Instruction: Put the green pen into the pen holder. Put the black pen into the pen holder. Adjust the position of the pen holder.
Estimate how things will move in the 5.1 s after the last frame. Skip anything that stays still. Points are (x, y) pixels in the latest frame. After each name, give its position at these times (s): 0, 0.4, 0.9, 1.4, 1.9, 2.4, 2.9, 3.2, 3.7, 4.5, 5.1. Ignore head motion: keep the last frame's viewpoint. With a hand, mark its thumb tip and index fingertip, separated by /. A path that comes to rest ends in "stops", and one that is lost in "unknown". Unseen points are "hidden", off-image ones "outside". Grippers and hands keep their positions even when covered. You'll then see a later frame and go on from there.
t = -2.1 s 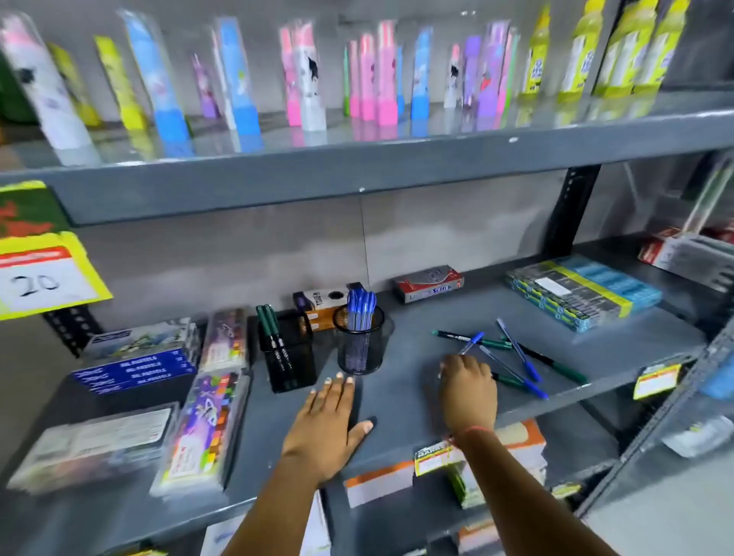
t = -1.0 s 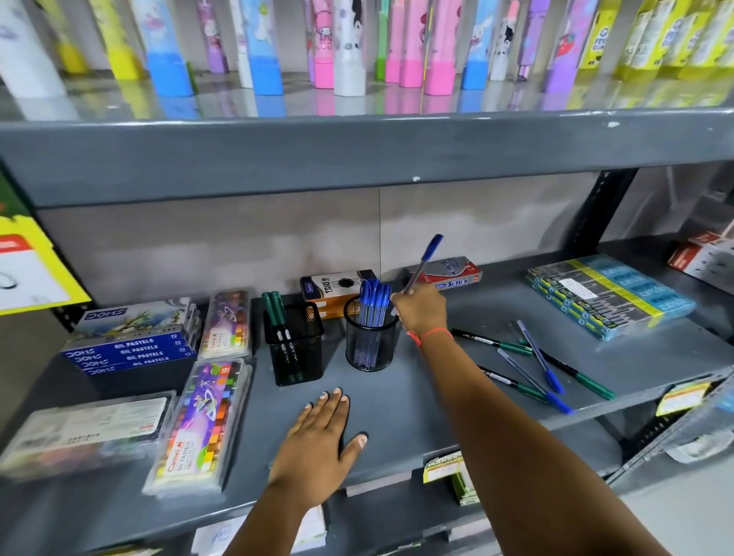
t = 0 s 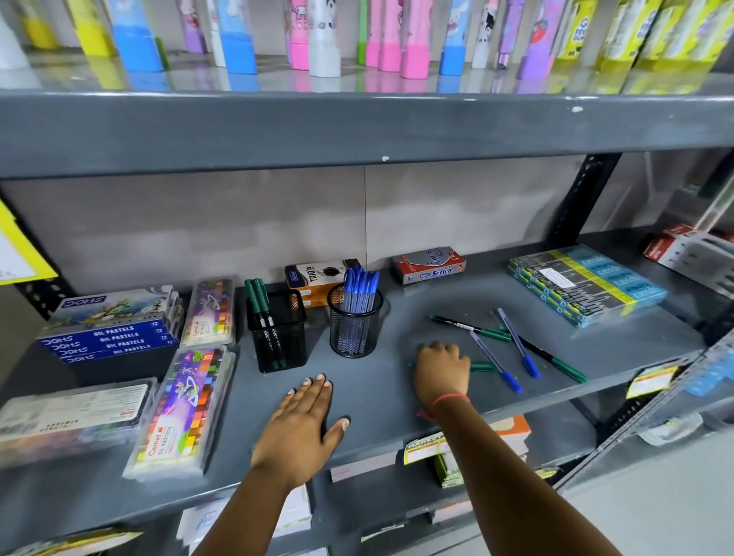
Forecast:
green-capped black pen: (474, 367) (405, 365) (426, 332) (276, 277) hidden hidden hidden hidden hidden hidden hidden
blue ballpoint pen: (495, 361) (495, 361) (495, 361) (495, 361) (495, 361) (424, 346) (414, 292) (374, 269) hidden hidden hidden
blue ballpoint pen: (517, 342) (517, 342) (517, 342) (517, 342) (517, 342) (517, 342) (517, 342) (517, 342) (517, 342) (497, 331) (387, 263)
left hand: (343, 425)/(328, 370) (345, 426)/(323, 371) (305, 426)/(286, 372) (298, 421)/(283, 373) (302, 424)/(286, 372) (302, 423)/(286, 373) (301, 424)/(285, 372) (301, 426)/(285, 371) (302, 424)/(287, 374) stops
right hand: (426, 360)/(425, 347) (400, 363)/(403, 356) (424, 339)/(423, 339) (273, 286)/(280, 286) (414, 315)/(419, 310) (425, 363)/(425, 357) (423, 291)/(416, 291) (376, 275)/(375, 282) (496, 329)/(506, 319) (514, 348)/(514, 343) (393, 260)/(386, 253)

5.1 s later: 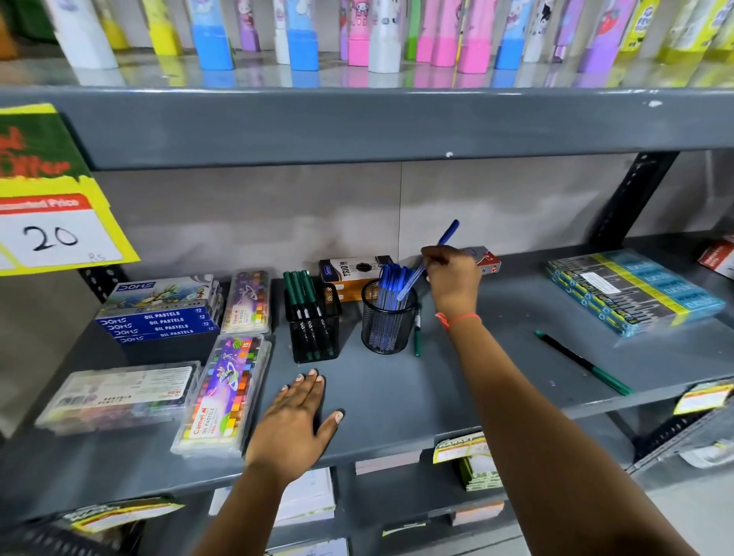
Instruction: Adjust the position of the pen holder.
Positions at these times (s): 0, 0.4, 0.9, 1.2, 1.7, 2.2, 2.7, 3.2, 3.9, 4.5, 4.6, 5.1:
green-capped black pen: (417, 330) (417, 330) (431, 334) (469, 296) (328, 262) hidden hidden hidden hidden hidden hidden hidden
green-capped black pen: (583, 362) (583, 362) (583, 362) (583, 362) (583, 362) (583, 362) (510, 356) (457, 345) (338, 263) (305, 294) hidden hidden
left hand: (343, 415)/(320, 363) (336, 414)/(320, 362) (338, 414)/(321, 365) (346, 406)/(320, 362) (340, 415)/(320, 366) (340, 415)/(320, 363) (341, 417)/(321, 367) (341, 416)/(320, 364) (333, 407)/(309, 367) (323, 409)/(307, 367) (322, 409)/(307, 366) (320, 377)/(272, 340)
right hand: (430, 258)/(423, 250) (445, 302)/(436, 303) (448, 347)/(455, 344) (493, 278)/(501, 275) (328, 256)/(334, 253) (484, 294)/(485, 287) (495, 362)/(488, 356) (469, 360)/(468, 348) (339, 259)/(342, 263) (312, 292)/(318, 302) (321, 291)/(319, 298) (390, 318)/(431, 283)

